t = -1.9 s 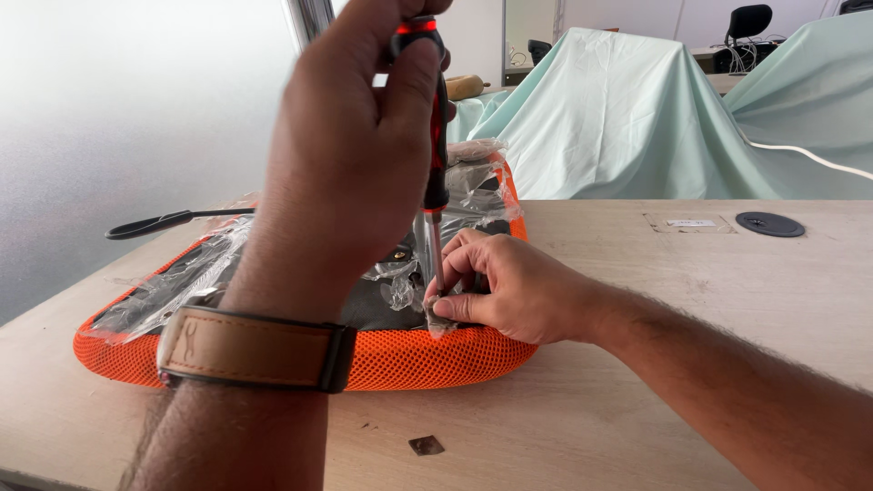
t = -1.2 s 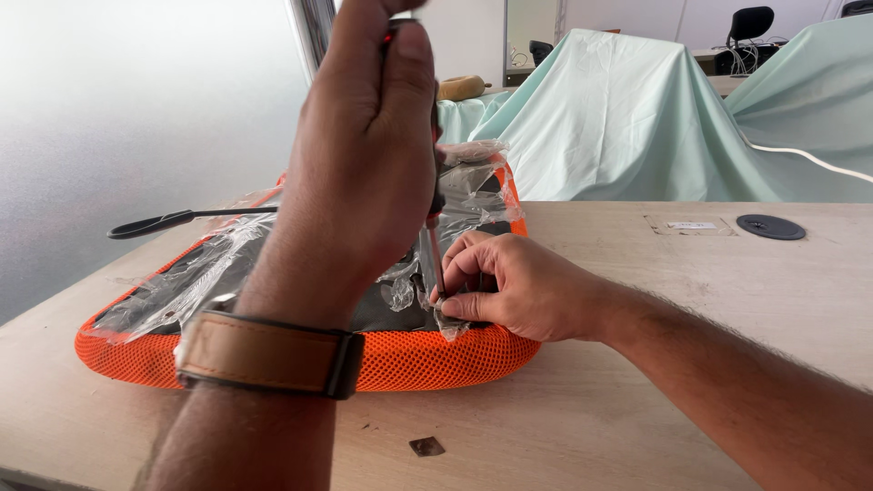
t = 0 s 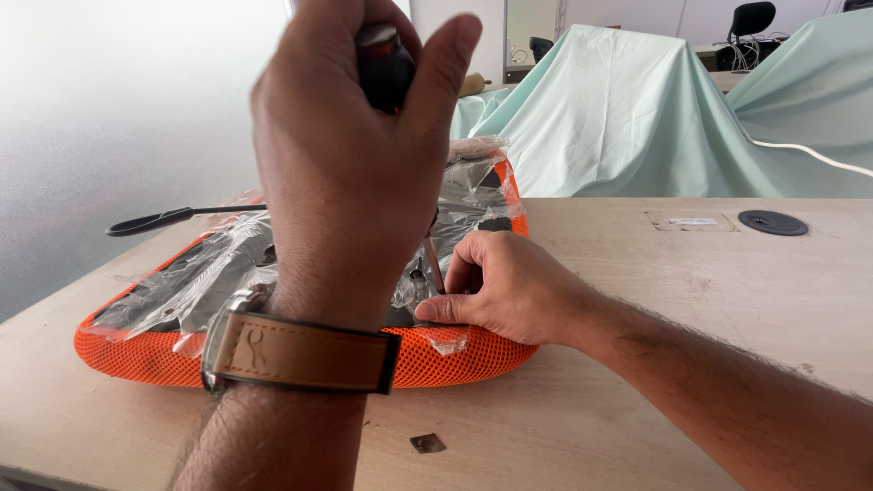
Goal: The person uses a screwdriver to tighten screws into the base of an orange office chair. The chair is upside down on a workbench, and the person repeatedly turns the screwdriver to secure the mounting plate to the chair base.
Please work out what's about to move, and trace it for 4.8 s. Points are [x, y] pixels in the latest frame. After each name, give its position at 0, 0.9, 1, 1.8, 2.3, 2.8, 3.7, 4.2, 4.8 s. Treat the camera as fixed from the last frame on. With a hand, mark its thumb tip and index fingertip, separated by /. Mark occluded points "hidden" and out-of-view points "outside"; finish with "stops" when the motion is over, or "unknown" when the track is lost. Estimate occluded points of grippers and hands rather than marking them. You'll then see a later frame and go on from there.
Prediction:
black and red screwdriver: [406, 143] hidden hidden [531, 466] [529, 461] [527, 456] [361, 145] [381, 162] [386, 152]
left hand: [457, 39]/[398, 60] [668, 276]/[634, 272] [632, 271]/[612, 262] [620, 269]/[597, 252] [432, 86]/[450, 129] [475, 151]/[469, 176] [344, 83]/[297, 69] [394, 89]/[323, 9] [383, 77]/[320, 16]
right hand: [419, 318]/[461, 301] [417, 312]/[404, 295] [415, 313]/[405, 293] [440, 333]/[427, 287] [434, 478]/[429, 430] [454, 440]/[466, 427] [450, 235]/[451, 246] [426, 314]/[440, 302] [439, 312]/[446, 306]

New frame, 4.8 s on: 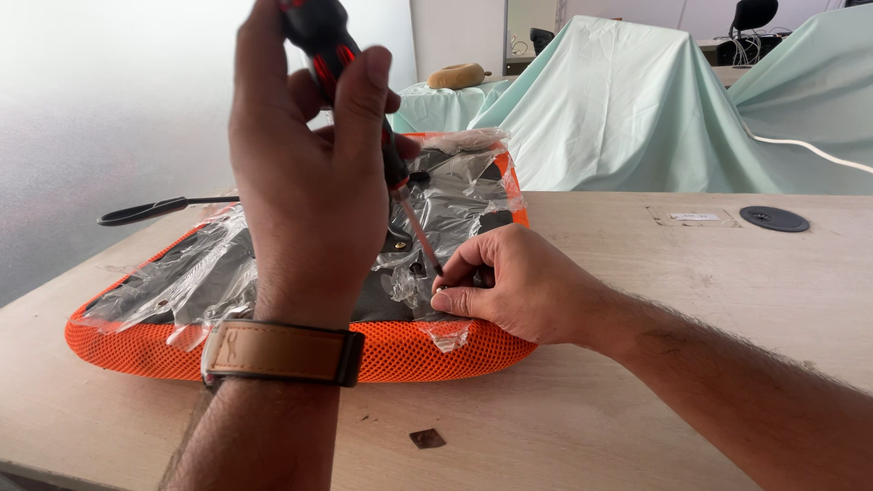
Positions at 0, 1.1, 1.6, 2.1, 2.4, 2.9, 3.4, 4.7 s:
black and red screwdriver: [382, 143] [399, 93] [405, 98] [394, 85] [423, 89] [431, 154] [411, 143] [399, 90]
left hand: [380, 65]/[315, 1] [449, 48]/outside [428, 57]/outside [424, 44]/outside [413, 36]/outside [432, 0]/outside [395, 30]/outside [451, 44]/outside
right hand: [435, 307]/[442, 301] [430, 305]/[438, 302] [432, 303]/[430, 299] [420, 304]/[447, 298] [428, 296]/[440, 297] [413, 310]/[448, 294] [425, 296]/[422, 297] [428, 298]/[433, 297]

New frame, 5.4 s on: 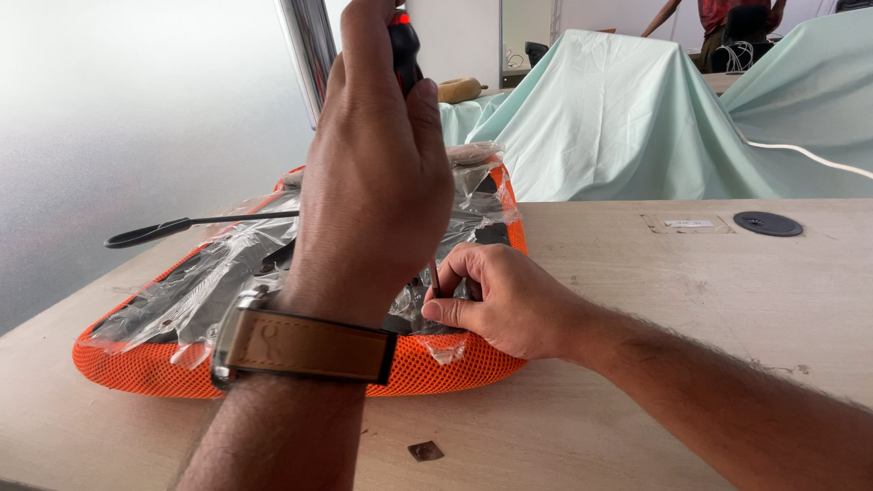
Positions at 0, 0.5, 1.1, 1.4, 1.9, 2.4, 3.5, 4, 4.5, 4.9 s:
black and red screwdriver: [406, 82] [402, 122] [396, 86] [398, 114] [384, 116] [414, 154] [399, 116] [396, 71] [380, 52] [381, 62]
left hand: [423, 76]/outside [456, 96]/outside [427, 54]/outside [451, 64]/[394, 6] [431, 82]/[392, 3] [399, 48]/[407, 20] [437, 65]/outside [426, 61]/outside [405, 52]/[385, 2] [403, 40]/[399, 4]
right hand: [428, 311]/[442, 307] [419, 326]/[446, 301] [422, 321]/[419, 312] [413, 318]/[451, 304] [424, 320]/[433, 306] [429, 307]/[443, 306] [429, 309]/[432, 306] [419, 320]/[454, 306] [419, 318]/[434, 305] [426, 312]/[425, 311]

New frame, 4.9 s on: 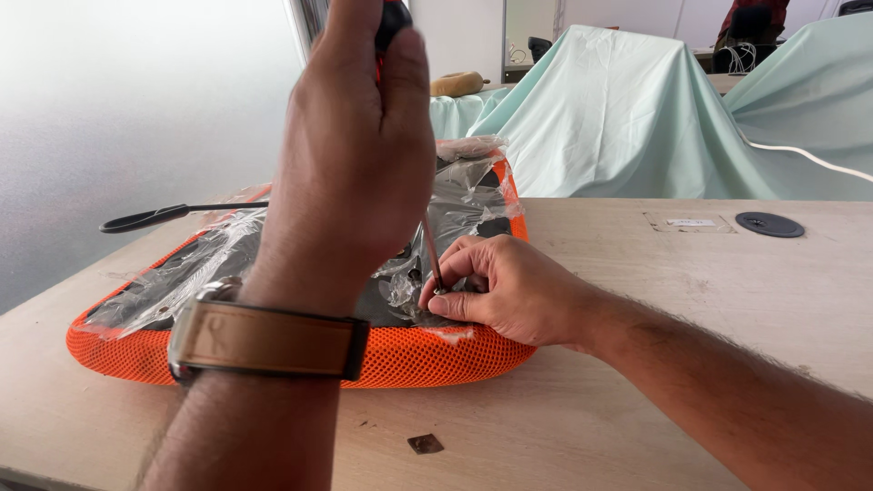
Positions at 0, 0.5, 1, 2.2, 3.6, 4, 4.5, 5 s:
black and red screwdriver: [389, 48] [380, 102] [394, 158] [396, 155] [390, 156] [393, 155] [363, 64] [409, 171]
left hand: [412, 26]/outside [432, 44]/outside [401, 54]/outside [373, 32]/[341, 9] [400, 54]/[338, 11] [358, 76]/outside [379, 54]/outside [386, 55]/[335, 3]
right hand: [427, 307]/[425, 306] [426, 309]/[451, 303] [429, 315]/[458, 300] [421, 314]/[445, 302] [419, 316]/[450, 298] [437, 306]/[445, 304] [424, 315]/[453, 302] [430, 314]/[438, 305]

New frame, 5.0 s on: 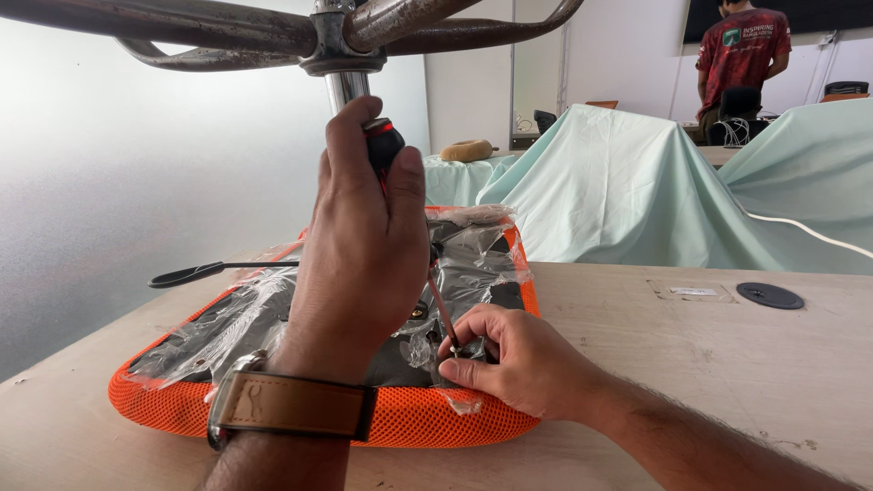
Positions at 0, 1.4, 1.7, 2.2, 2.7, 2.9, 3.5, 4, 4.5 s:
black and red screwdriver: [427, 243] [421, 235] [434, 239] [421, 239] [430, 240] [409, 187] [433, 238] [416, 198] [425, 240]
left hand: [411, 151]/[370, 108] [441, 160]/[397, 99] [448, 170]/[416, 112] [429, 161]/[400, 112] [446, 151]/[413, 114] [441, 141]/[407, 103] [430, 145]/[410, 85] [456, 161]/[416, 97] [441, 154]/[398, 117]
right hand: [441, 368]/[448, 359] [442, 363]/[443, 364] [436, 369]/[466, 358] [445, 370]/[450, 359] [443, 366]/[450, 361] [441, 370]/[446, 360] [440, 368]/[443, 361] [444, 368]/[444, 346] [448, 367]/[438, 340]

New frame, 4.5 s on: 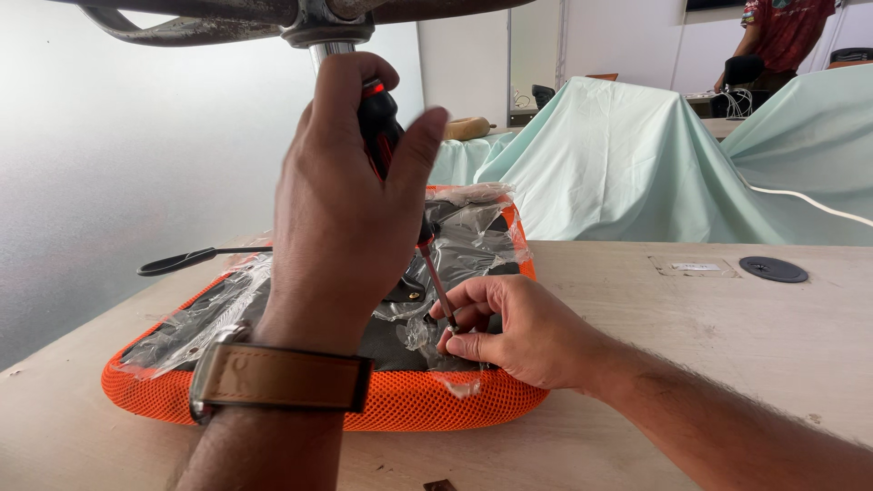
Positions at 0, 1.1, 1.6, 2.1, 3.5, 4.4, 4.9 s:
black and red screwdriver: [416, 215] [428, 215] [429, 218] [432, 218] [423, 210] [334, 188] [299, 198]
small metal screw: [452, 331] [450, 332] [450, 331] [450, 331] [444, 332] [450, 315] [458, 246]
left hand: [431, 123]/[384, 85] [417, 104]/[390, 50] [428, 105]/[397, 55] [433, 118]/[406, 65] [471, 132]/[418, 71] [329, 132]/[246, 68] [283, 155]/[208, 104]
right hand: [444, 347]/[434, 321] [434, 356]/[444, 340] [433, 344]/[439, 347] [443, 343]/[455, 344] [438, 343]/[451, 332] [446, 329]/[448, 338] [460, 262]/[457, 267]

